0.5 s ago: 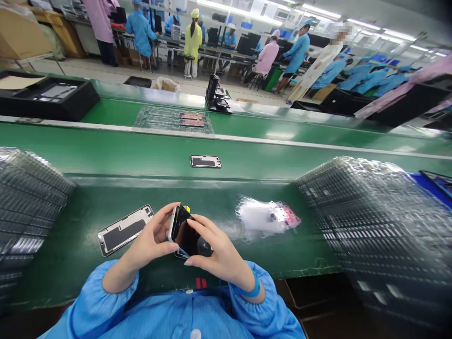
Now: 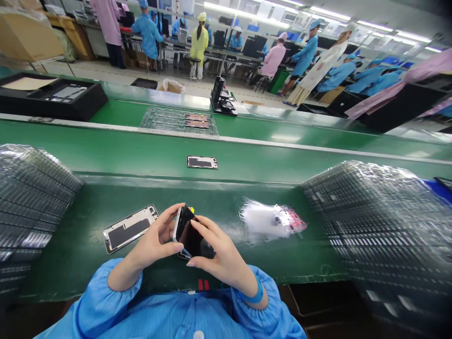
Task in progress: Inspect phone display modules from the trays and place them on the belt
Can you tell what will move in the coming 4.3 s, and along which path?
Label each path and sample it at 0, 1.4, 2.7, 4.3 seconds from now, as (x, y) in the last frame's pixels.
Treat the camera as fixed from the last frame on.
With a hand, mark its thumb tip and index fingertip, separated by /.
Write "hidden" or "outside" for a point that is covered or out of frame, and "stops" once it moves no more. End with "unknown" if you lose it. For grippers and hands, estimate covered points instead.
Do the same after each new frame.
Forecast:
black phone display module with yellow tab: (190, 234) (192, 238) (191, 203) (184, 155)
left hand: (181, 247)/(184, 206) (181, 259)/(185, 208) (173, 207)/(189, 219) (181, 144)/(172, 136)
right hand: (187, 267)/(190, 221) (185, 273)/(189, 224) (205, 226)/(195, 218) outside/(407, 242)

